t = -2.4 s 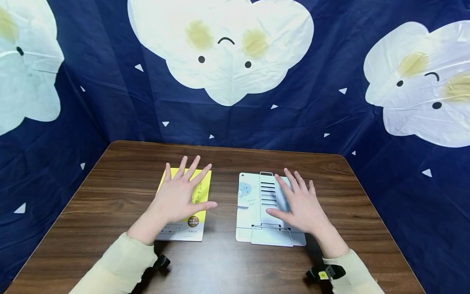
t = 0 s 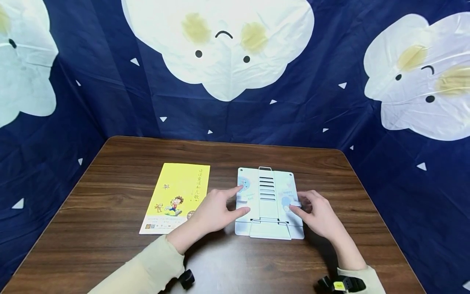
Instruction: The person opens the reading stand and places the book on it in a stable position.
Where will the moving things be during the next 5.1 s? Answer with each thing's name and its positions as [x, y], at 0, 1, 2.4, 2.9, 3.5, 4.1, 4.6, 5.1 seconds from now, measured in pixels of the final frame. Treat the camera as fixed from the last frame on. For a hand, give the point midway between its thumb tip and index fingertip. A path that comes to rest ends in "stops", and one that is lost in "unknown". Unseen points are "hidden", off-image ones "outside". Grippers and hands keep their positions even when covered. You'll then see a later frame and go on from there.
left hand: [240, 198] [246, 219] [246, 227] stops
right hand: [288, 202] [284, 221] [280, 228] stops

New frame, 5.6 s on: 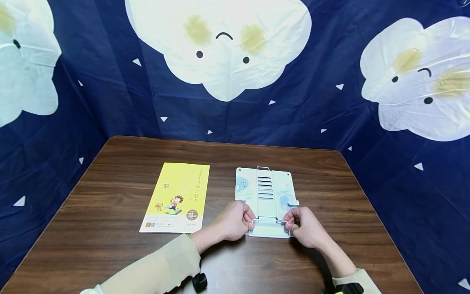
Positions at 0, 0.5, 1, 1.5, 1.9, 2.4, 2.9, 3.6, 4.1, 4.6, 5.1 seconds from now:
left hand: [246, 226] [245, 226] [245, 227] [246, 224] [243, 206] [237, 188] [233, 181] stops
right hand: [281, 226] [281, 227] [280, 227] [281, 225] [284, 212] [286, 200] [290, 189] [292, 186] [288, 186] stops

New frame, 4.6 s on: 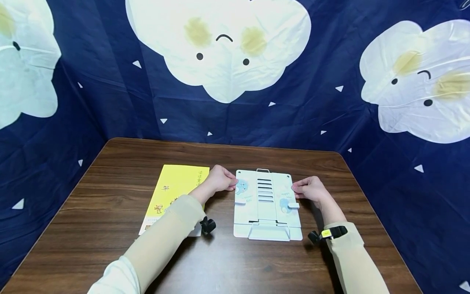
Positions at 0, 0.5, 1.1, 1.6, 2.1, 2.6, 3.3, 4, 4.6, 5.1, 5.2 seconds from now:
light blue folding reading stand: [266, 203] [266, 202] [267, 201] [269, 200] [270, 200] [271, 200] [272, 201] [272, 203] [273, 206] stops
right hand: [286, 189] [287, 187] [290, 184] [293, 183] [296, 183] [298, 183] [300, 185] [302, 188] [305, 190] stops

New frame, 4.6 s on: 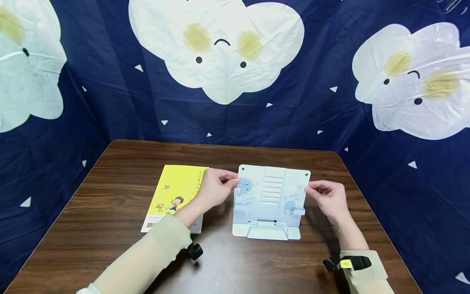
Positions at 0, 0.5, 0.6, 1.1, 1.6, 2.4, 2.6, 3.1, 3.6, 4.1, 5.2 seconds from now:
left hand: [234, 180] [234, 182] [234, 182] [234, 184] [234, 185] [234, 186] [234, 185] [233, 181] [233, 181] [234, 177] [266, 177]

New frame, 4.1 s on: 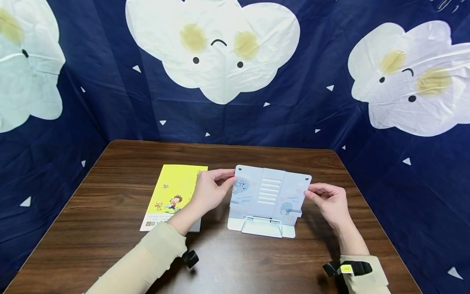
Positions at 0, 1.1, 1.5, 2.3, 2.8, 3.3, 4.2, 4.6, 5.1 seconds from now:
light blue folding reading stand: [267, 202] [267, 203] [266, 203] [263, 203] [259, 204] [257, 204] [254, 199] stops
left hand: [231, 176] [263, 175] [264, 174] [260, 171] [258, 172] [257, 173] [255, 169] stops
right hand: [302, 191] [302, 191] [302, 191] [300, 192] [294, 192] [291, 193] [285, 194] [280, 196] [277, 198]

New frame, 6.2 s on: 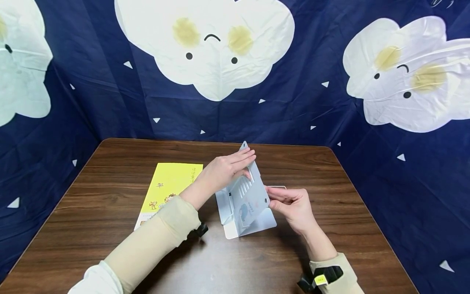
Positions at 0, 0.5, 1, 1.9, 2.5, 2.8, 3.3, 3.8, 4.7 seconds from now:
light blue folding reading stand: [244, 194] [244, 194] [242, 195] [241, 194] [239, 194] [238, 195] [237, 195] [236, 194] [234, 193]
right hand: [262, 198] [259, 196] [257, 194] [253, 198] [249, 196] [248, 196] [246, 196] [242, 196] [239, 194]

